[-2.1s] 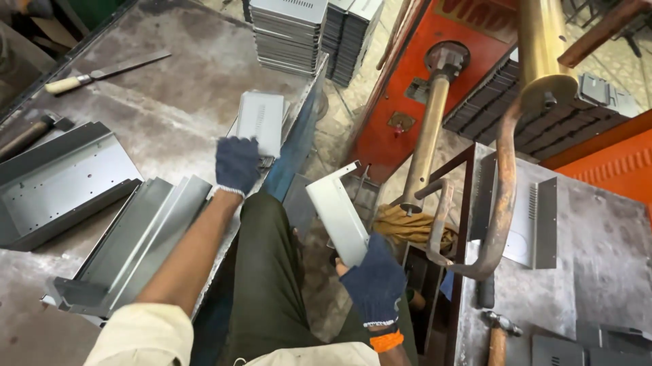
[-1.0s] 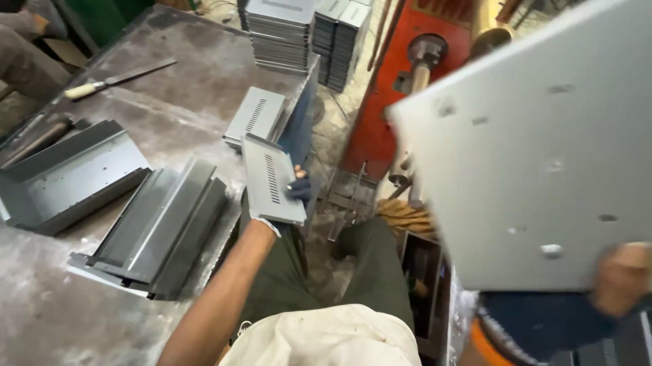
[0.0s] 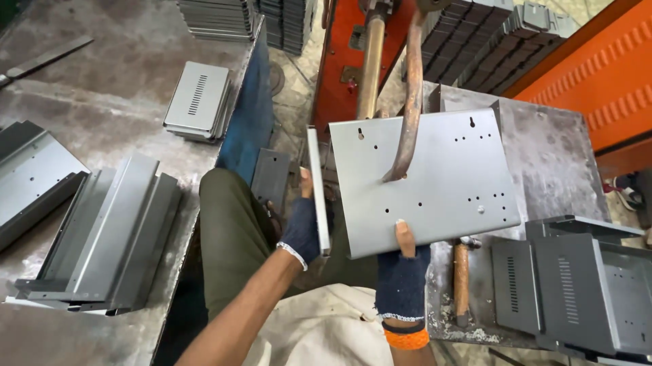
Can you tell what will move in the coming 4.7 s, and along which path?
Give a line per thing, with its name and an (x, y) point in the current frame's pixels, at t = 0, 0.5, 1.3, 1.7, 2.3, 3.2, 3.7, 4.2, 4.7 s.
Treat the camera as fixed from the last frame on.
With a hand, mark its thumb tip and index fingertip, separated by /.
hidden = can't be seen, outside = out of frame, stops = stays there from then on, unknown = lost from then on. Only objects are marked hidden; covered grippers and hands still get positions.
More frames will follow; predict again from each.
grey sheet-metal chassis: (423, 181) (425, 182) (445, 142) (447, 127) (442, 120) (433, 145) (445, 137) (446, 131) (449, 130)
vented metal end panel: (319, 190) (330, 193) (356, 157) (363, 137) (356, 132) (386, 212) (405, 210) stops
left hand: (299, 172)/(321, 204) (319, 173)/(336, 188) (383, 228)/(347, 139) (388, 200)/(358, 113) (384, 192)/(350, 107) (347, 157)/(357, 124) (365, 159)/(384, 150) (366, 160)/(382, 150) (364, 163)/(376, 156)
right hand: (401, 231)/(411, 210) (407, 227)/(409, 210) (426, 188)/(428, 177) (436, 171)/(443, 153) (424, 168)/(417, 150) (460, 191)/(454, 181) (480, 180)/(470, 171) (474, 178)/(467, 167) (470, 176)/(461, 168)

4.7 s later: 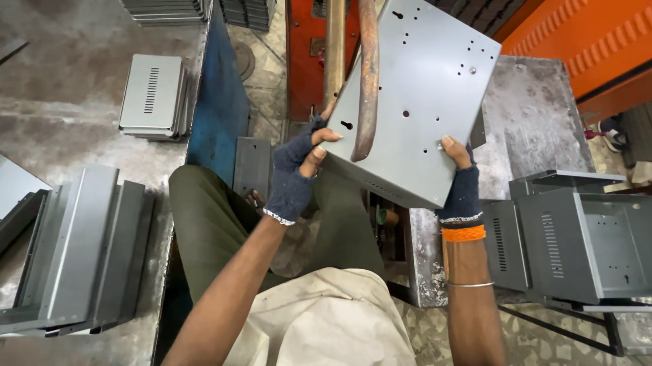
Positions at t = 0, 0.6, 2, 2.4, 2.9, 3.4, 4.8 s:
grey sheet-metal chassis: (413, 102) (413, 102) (394, 88) (376, 89) (334, 85) (394, 136) (427, 150)
vented metal end panel: (381, 189) (383, 191) (377, 177) (358, 178) (312, 172) (354, 192) (336, 155)
left hand: (325, 149)/(338, 140) (325, 155)/(335, 149) (330, 165)/(317, 126) (307, 164)/(302, 132) (259, 152)/(259, 131) (336, 151)/(320, 146) (352, 165)/(347, 111)
right hand: (441, 146)/(432, 138) (449, 148)/(443, 139) (442, 119)/(428, 110) (421, 132)/(411, 135) (373, 127)/(359, 118) (425, 164)/(417, 159) (386, 125)/(400, 143)

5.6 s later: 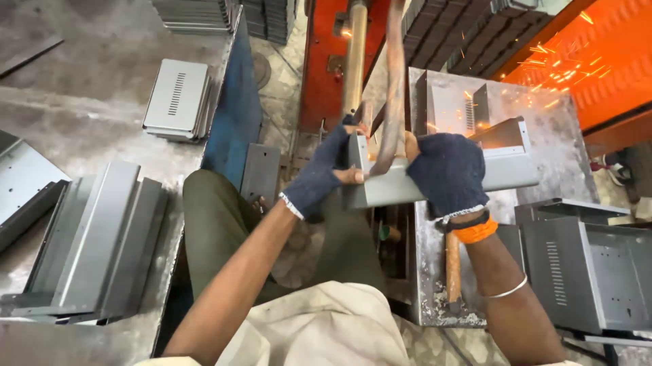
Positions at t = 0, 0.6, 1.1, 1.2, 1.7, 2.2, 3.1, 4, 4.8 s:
grey sheet-metal chassis: (443, 168) (439, 158) (398, 235) (352, 234) (326, 223) (285, 131) (279, 119) (293, 109) (293, 171)
vented metal end panel: (356, 170) (350, 169) (322, 233) (338, 228) (388, 237) (378, 184) (370, 181) (382, 163) (391, 206)
ball-peen hammer with wooden handle: (452, 264) (452, 264) (452, 264) (452, 264) (452, 264) (452, 264) (452, 264) (452, 264) (466, 269)
left hand: (371, 174)/(364, 129) (335, 139)/(353, 132) (252, 167)/(295, 162) (287, 194)/(313, 183) (327, 182)/(317, 206) (340, 119)/(329, 123) (336, 129)/(332, 124) (351, 112)/(335, 107) (340, 150)/(325, 163)
right hand: (409, 141)/(417, 150) (402, 139)/(410, 142) (396, 180)/(409, 226) (418, 200)/(419, 234) (453, 171)/(462, 186) (365, 188)/(390, 139) (361, 188)/(385, 144) (390, 155)/(395, 129) (429, 198)/(458, 197)

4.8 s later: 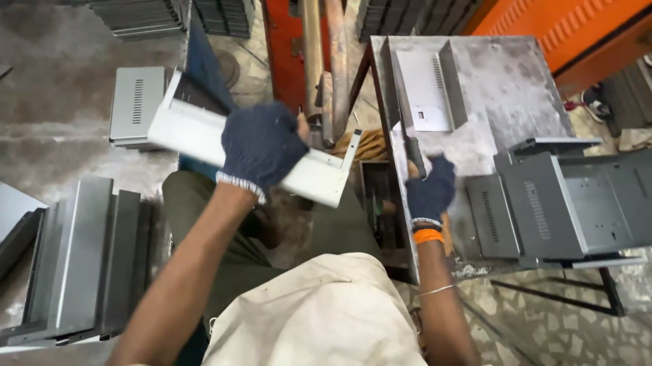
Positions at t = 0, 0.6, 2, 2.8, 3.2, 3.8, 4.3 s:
grey sheet-metal chassis: (250, 147) (273, 204) (281, 217) (599, 204) (604, 196) (624, 210) (624, 210)
vented metal end panel: (348, 165) (368, 192) (380, 209) outside outside outside hidden
ball-peen hammer with wooden handle: (444, 222) (409, 272) (421, 226) (426, 235) stops
flat file with black handle: (406, 112) (406, 112) (406, 112) (406, 112) (406, 112) (400, 116) (375, 141)
left hand: (299, 122)/(287, 138) (307, 159)/(302, 177) (323, 175)/(314, 197) (530, 307)/(529, 293) (480, 248)/(483, 241) (408, 230)/(394, 233) (281, 97)/(279, 86)
right hand: (403, 161)/(431, 156) (422, 237)/(406, 243) (411, 237)/(418, 207) outside outside (400, 165)/(411, 142) (368, 210)/(373, 179)

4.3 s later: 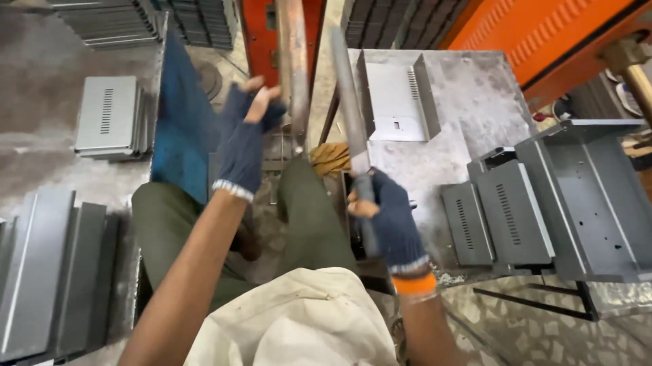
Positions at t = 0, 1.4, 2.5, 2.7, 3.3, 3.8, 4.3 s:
flat file with black handle: (354, 137) (306, 189) (368, 125) stops
grey sheet-metal chassis: (31, 269) (31, 269) (31, 269) outside outside (192, 138) (217, 155)
vented metal end panel: (106, 112) (106, 112) (106, 112) (106, 112) (106, 112) (121, 106) (74, 85)
left hand: (261, 93)/(261, 83) (298, 105)/(299, 94) (197, 153)/(193, 150) (88, 216)/(46, 204) (69, 237)/(51, 179) (136, 108)/(80, 83) (61, 94)/(52, 88)
right hand: (349, 206)/(354, 176) (307, 238)/(305, 249) (372, 174)/(390, 155) (313, 204)/(313, 189) (112, 223)/(54, 151) (259, 202)/(264, 163) (272, 218)/(286, 178)

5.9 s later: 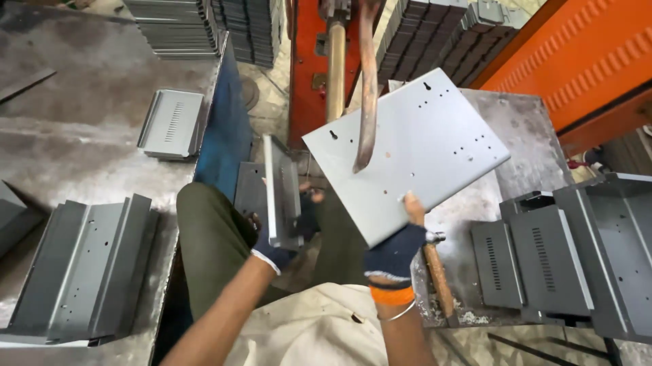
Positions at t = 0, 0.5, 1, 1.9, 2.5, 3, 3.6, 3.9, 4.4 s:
grey sheet-metal chassis: (407, 155) (391, 172) (393, 161) (403, 119) (401, 118) (399, 119) (401, 119) (404, 124) (397, 147)
vented metal end panel: (281, 191) (311, 194) (313, 181) (325, 132) (324, 133) (322, 133) (323, 135) (325, 139) (341, 207)
left hand: (305, 218)/(315, 187) (298, 174)/(313, 191) (309, 166)/(316, 161) (351, 190)/(314, 117) (348, 187)/(311, 118) (351, 187)/(308, 116) (353, 189)/(312, 118) (350, 197)/(313, 127) (305, 156)/(303, 130)
right hand: (414, 189)/(411, 183) (360, 221)/(366, 205) (375, 221)/(364, 205) (384, 155)/(384, 150) (382, 151)/(384, 152) (382, 154)/(381, 152) (382, 159)/(381, 156) (379, 169)/(381, 158) (412, 194)/(406, 184)

